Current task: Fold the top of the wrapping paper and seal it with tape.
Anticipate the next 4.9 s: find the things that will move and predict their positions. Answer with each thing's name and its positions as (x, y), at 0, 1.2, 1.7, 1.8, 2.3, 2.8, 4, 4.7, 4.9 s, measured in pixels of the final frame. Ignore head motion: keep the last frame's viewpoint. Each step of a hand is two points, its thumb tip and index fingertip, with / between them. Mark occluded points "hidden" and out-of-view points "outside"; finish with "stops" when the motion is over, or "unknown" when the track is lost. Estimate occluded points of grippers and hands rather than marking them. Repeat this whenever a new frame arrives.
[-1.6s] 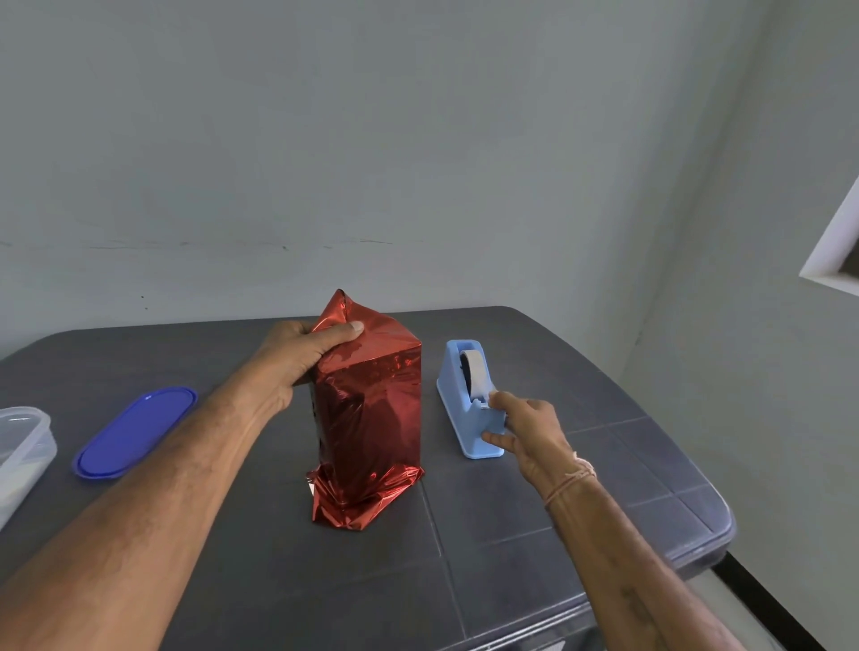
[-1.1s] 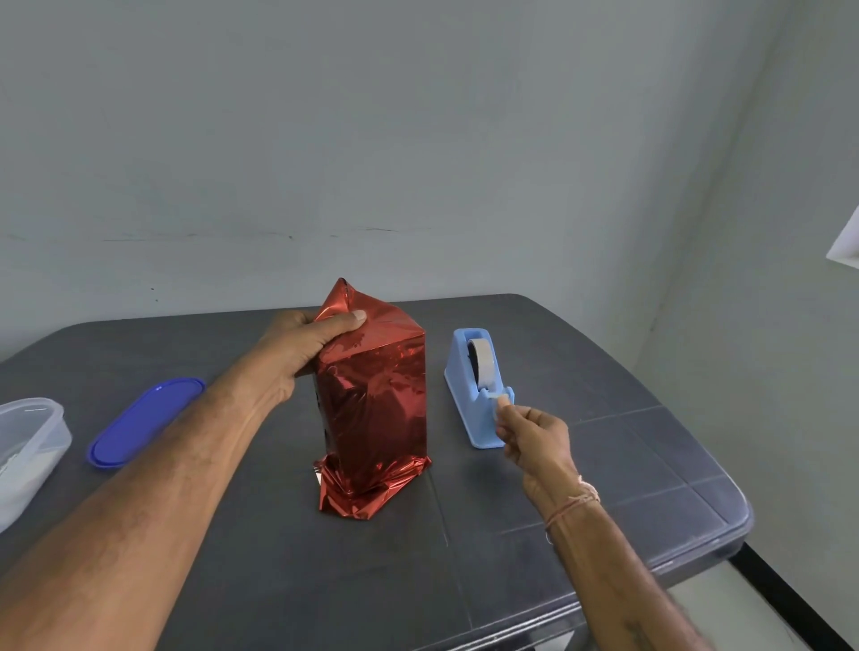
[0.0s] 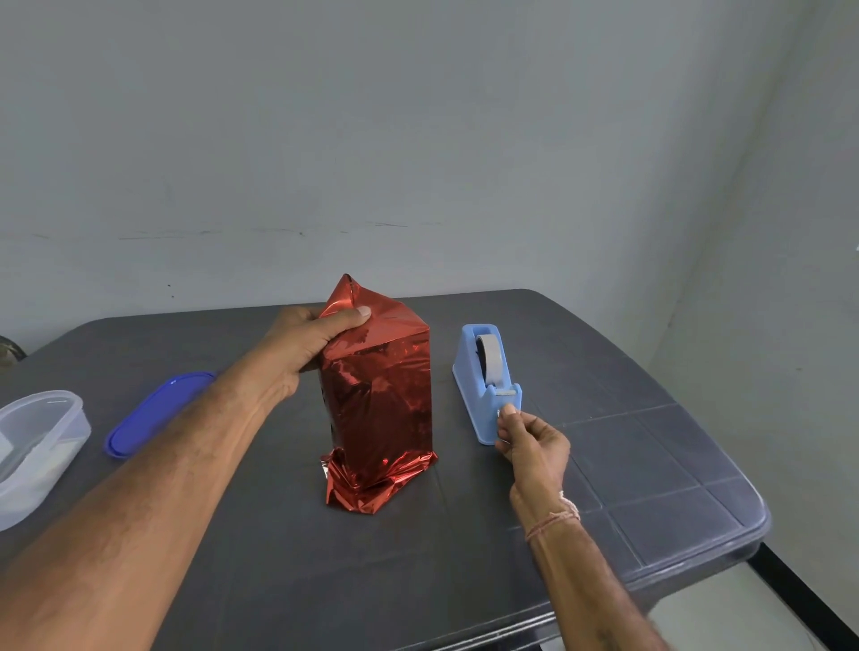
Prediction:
right hand: (503, 409)/(500, 420) (375, 308)/(388, 307) (385, 322)/(397, 316) (377, 321)/(391, 310) (385, 328)/(401, 304) (388, 303)/(409, 305) (458, 324)/(462, 330) (501, 381)/(507, 389) (498, 375)/(510, 380)

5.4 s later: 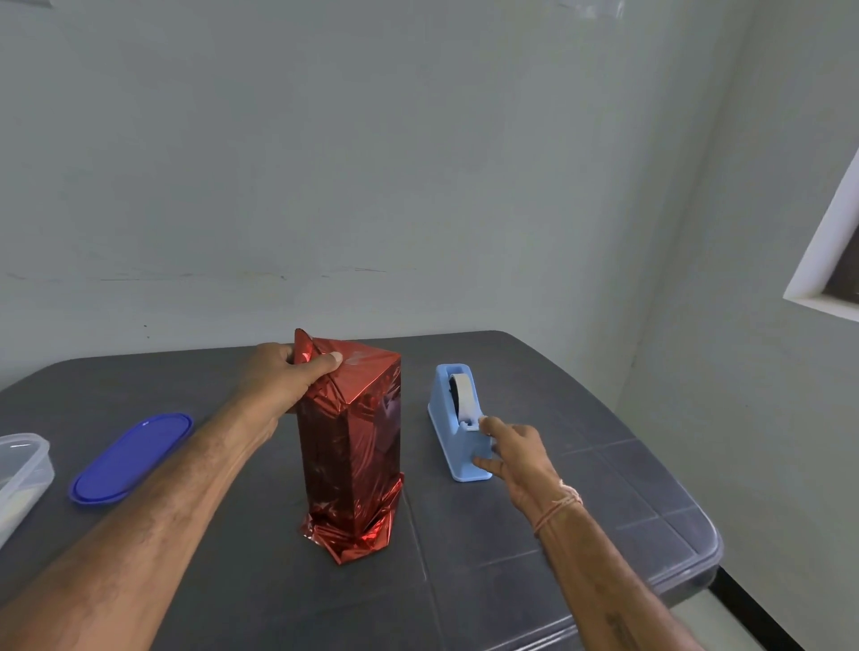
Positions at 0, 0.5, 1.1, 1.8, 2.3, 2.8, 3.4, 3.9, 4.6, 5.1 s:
left hand: (344, 354)/(333, 367) (342, 355)/(333, 367) (342, 355)/(333, 367) (344, 353)/(335, 360) (336, 337)/(337, 367) (334, 363)/(331, 372) (334, 360)/(332, 371) (339, 356)/(334, 368) (342, 367)/(336, 370) (339, 365)/(336, 367)
right hand: (479, 422)/(479, 433) (476, 436)/(475, 448) (478, 440)/(474, 452) (440, 385)/(445, 382) (367, 372)/(375, 346) (358, 374)/(370, 343) (330, 372)/(353, 340) (329, 374)/(352, 342) (349, 362)/(357, 371) (344, 374)/(347, 374)

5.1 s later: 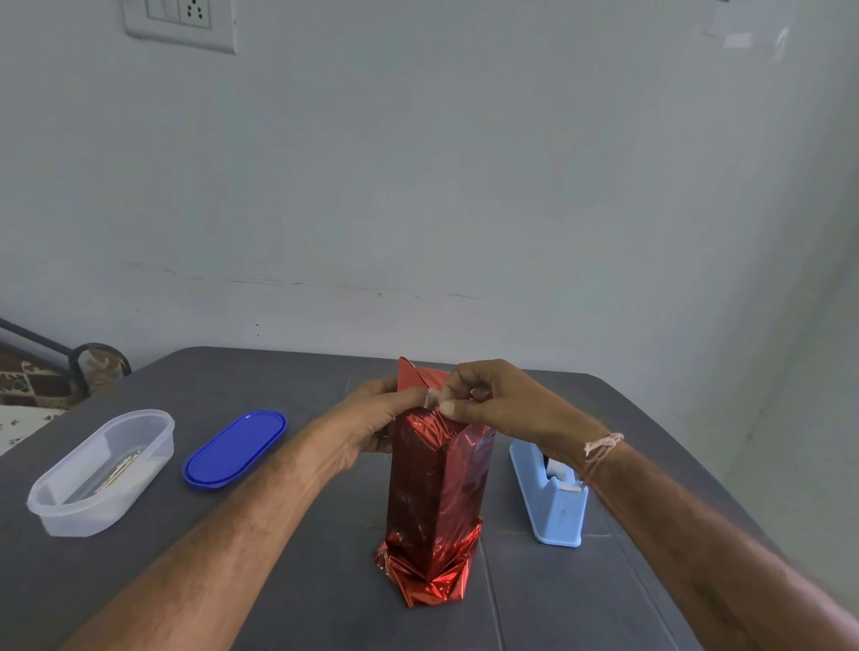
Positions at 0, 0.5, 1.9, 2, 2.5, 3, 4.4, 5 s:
box wrapped in shiny red paper: (438, 483) (439, 484) (440, 487) (439, 486) (440, 486) (444, 486) (446, 481) (445, 499)
left hand: (438, 398)/(430, 397) (435, 397)/(430, 400) (434, 387)/(434, 406) (435, 388)/(435, 406) (433, 386)/(425, 399) (442, 397)/(441, 388) (447, 383)/(439, 363) (442, 445)/(437, 390)
right hand: (442, 408)/(445, 409) (436, 413)/(440, 407) (421, 399)/(444, 385) (418, 399)/(444, 386) (445, 374)/(465, 357) (462, 398)/(468, 394) (431, 356)/(438, 361) (445, 387)/(455, 388)

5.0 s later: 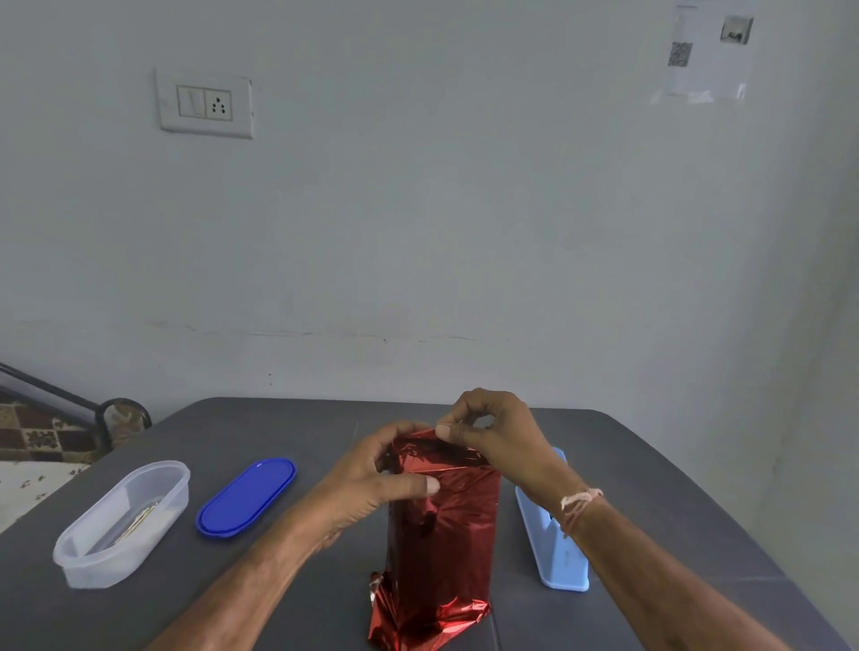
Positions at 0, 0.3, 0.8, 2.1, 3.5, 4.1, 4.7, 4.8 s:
box wrapped in shiny red paper: (440, 540) (440, 544) (441, 547) (440, 538) (442, 517) stops
left hand: (436, 485)/(431, 433) (436, 490)/(433, 438) (437, 493)/(436, 445) (447, 487)/(440, 423) (457, 445)/(456, 426) stops
right hand: (437, 429)/(447, 430) (438, 453)/(446, 451) (439, 457)/(445, 459) (459, 459)/(453, 448) (475, 424)/(466, 424) (546, 455)/(540, 454) (560, 507)/(575, 521) (558, 506)/(574, 518)

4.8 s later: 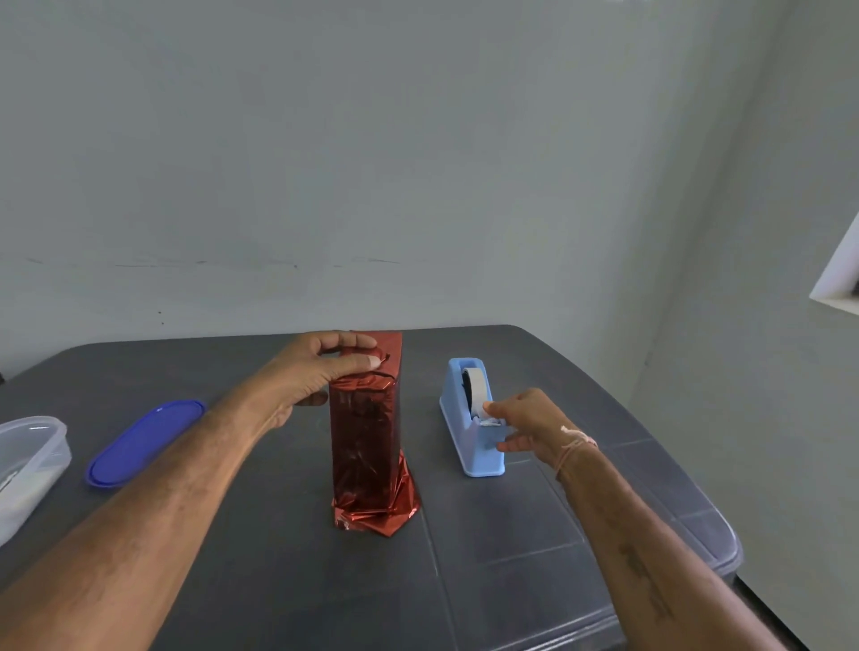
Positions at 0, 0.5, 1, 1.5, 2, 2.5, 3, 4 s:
right hand: (479, 408)/(493, 417) (490, 409)/(496, 417) (491, 421)/(496, 432) (487, 437)/(488, 445) (490, 436)/(489, 448) (487, 446)/(485, 459) (452, 369)/(452, 396) (369, 350)/(397, 348)

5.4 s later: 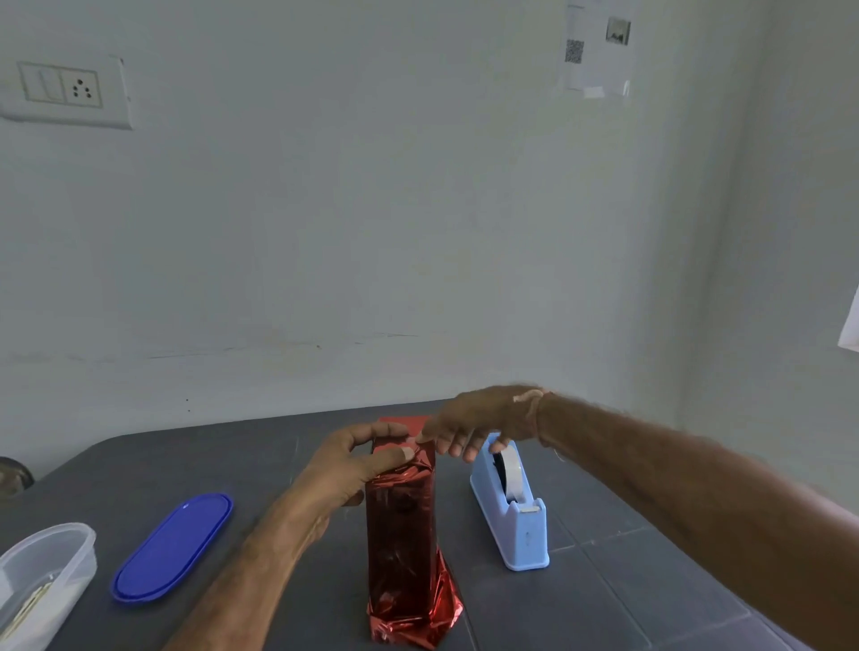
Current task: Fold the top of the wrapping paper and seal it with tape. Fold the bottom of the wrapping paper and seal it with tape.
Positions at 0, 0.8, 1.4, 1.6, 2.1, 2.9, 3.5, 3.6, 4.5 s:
box wrapped in shiny red paper: (404, 533) (404, 526) (405, 529) (405, 532) (404, 529) (380, 525) (390, 535) (386, 533) (386, 527)
left hand: (416, 449)/(411, 431) (413, 450)/(408, 428) (417, 449)/(412, 425) (415, 446)/(410, 425) (405, 428)/(393, 413) (383, 500)/(334, 465) (386, 471)/(357, 467) (362, 461)/(335, 469) (352, 528)/(334, 558)
right hand: (417, 438)/(442, 451) (424, 447)/(432, 465) (458, 436)/(415, 422) (453, 452)/(422, 428) (421, 436)/(417, 414) (408, 503)/(400, 499) (397, 469)/(388, 440) (392, 466)/(397, 430) (400, 506)/(431, 475)

